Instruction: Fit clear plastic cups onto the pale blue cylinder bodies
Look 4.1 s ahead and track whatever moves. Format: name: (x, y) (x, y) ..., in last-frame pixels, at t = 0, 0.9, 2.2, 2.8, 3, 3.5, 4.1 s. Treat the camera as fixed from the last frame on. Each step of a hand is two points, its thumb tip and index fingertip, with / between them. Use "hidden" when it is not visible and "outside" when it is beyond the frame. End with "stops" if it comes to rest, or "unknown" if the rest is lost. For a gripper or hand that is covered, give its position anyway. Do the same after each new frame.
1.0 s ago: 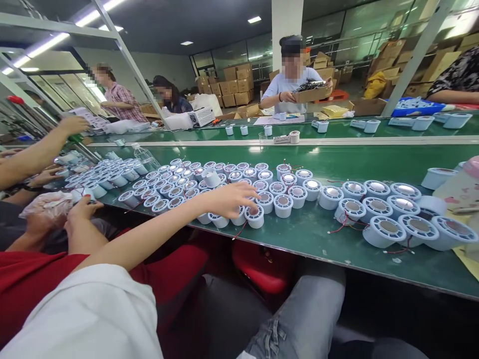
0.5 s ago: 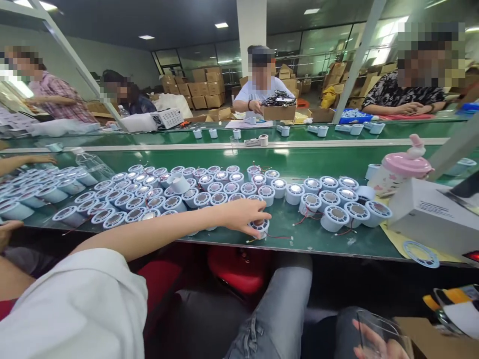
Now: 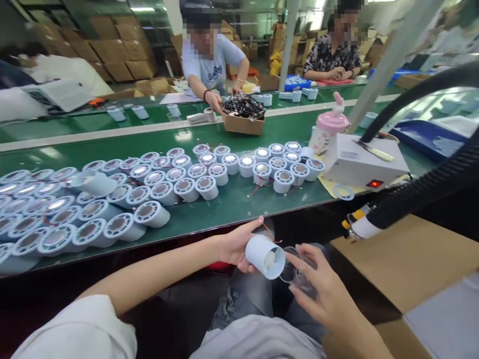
pale blue cylinder body: (234, 231) (284, 260) (300, 277) (298, 277) stops
clear plastic cup: (296, 269) (298, 271) (307, 279) (305, 279) (305, 281) stops
right hand: (298, 284)/(284, 258) (301, 271)/(301, 283) (317, 289)/(312, 268) (317, 266)/(309, 265) (316, 261)/(308, 267) (310, 259)/(300, 282) (310, 302)/(304, 277)

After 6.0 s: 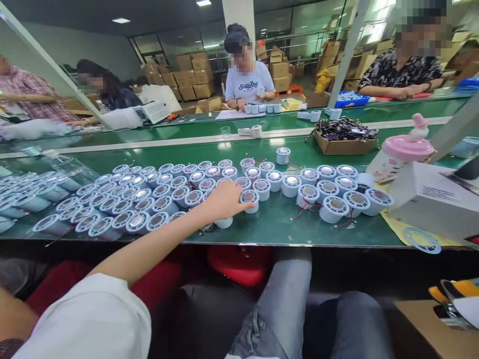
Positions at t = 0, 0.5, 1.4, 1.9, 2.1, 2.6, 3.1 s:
pale blue cylinder body: (249, 200) (271, 220) (322, 299) (331, 302) (334, 309) (339, 319) (339, 321)
clear plastic cup: hidden hidden (343, 319) (342, 310) (346, 317) (351, 326) (349, 327)
left hand: (258, 202)/(242, 198) (282, 232)/(276, 221) (334, 344)/(338, 291) (338, 333)/(339, 283) (336, 343)/(342, 286) outside/(353, 296) outside/(353, 300)

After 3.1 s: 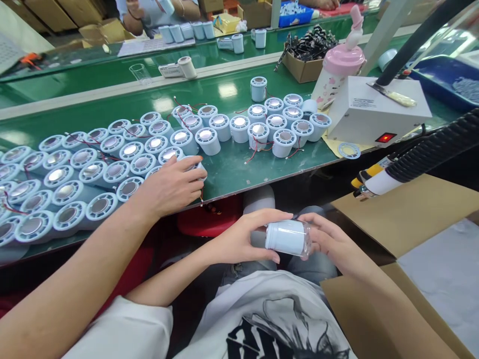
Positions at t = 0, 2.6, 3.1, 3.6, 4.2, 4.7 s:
pale blue cylinder body: (286, 237) (220, 70) stops
clear plastic cup: (293, 238) (221, 77) stops
pale blue cylinder body: hidden (183, 167) (180, 169) (239, 203) (277, 223) (283, 226)
clear plastic cup: hidden hidden hidden (348, 253) (292, 231) (291, 230)
left hand: (283, 267)/(295, 218) (202, 84)/(194, 89) (176, 178)/(200, 162) (246, 179)/(251, 192) (285, 248)/(287, 213) (286, 240)/(289, 208)

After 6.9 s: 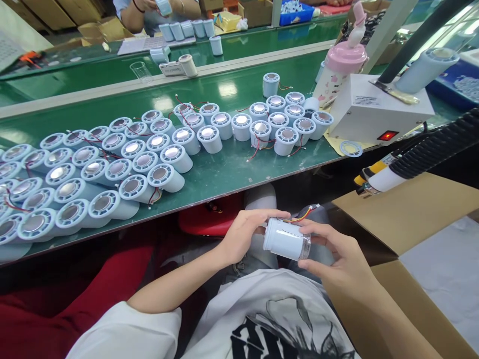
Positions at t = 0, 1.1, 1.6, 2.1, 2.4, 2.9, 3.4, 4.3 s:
pale blue cylinder body: (284, 239) (281, 242) (277, 243) (282, 248) (283, 251) (283, 253) (284, 254) (287, 259)
clear plastic cup: (293, 242) (289, 244) (283, 246) (290, 250) (291, 253) (290, 255) (290, 256) (295, 261)
left hand: (272, 216)/(290, 217) (273, 236)/(286, 218) (268, 222)/(281, 223) (277, 273)/(285, 222) (276, 284)/(286, 224) (275, 287)/(290, 230) (274, 288)/(290, 233) (276, 297)/(289, 233)
right hand: (298, 262)/(299, 234) (292, 261)/(293, 235) (286, 261)/(287, 236) (296, 269)/(296, 239) (298, 269)/(295, 238) (301, 254)/(294, 238) (300, 233)/(292, 248) (304, 240)/(295, 251)

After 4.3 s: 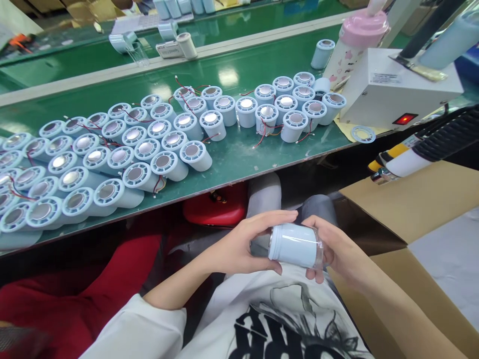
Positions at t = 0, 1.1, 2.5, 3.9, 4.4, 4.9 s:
pale blue cylinder body: (293, 245) (302, 242) (304, 27) stops
clear plastic cup: (302, 247) (309, 243) (303, 33) stops
pale blue cylinder body: (449, 43) (449, 43) hidden (298, 144) (290, 205) (302, 206)
left hand: (284, 282)/(298, 219) (289, 269)/(298, 209) (415, 24)/(401, 21) (298, 126)/(301, 151) (301, 208)/(300, 200) (303, 233)/(312, 195)
right hand: (314, 227)/(302, 238) (309, 262)/(301, 228) unknown

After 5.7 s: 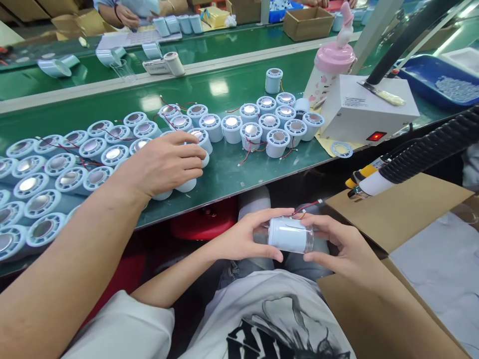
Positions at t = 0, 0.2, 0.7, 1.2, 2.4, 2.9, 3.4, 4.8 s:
pale blue cylinder body: (288, 234) (288, 236) (286, 239) (286, 242) hidden (40, 170) (34, 171) (34, 171)
clear plastic cup: (296, 236) (297, 238) (295, 241) (295, 243) (331, 231) (320, 234) hidden (283, 235)
pale blue cylinder body: (185, 183) (185, 183) (185, 183) (185, 183) (185, 183) (185, 183) (180, 193) (273, 235)
left hand: (285, 258)/(297, 213) (285, 259)/(299, 214) (282, 269)/(297, 218) (278, 274)/(297, 221) unknown
right hand: (303, 255)/(299, 226) (303, 256)/(299, 225) (305, 239)/(298, 224) (305, 221)/(294, 237) (353, 231)/(333, 233) (333, 240)/(323, 242) unknown

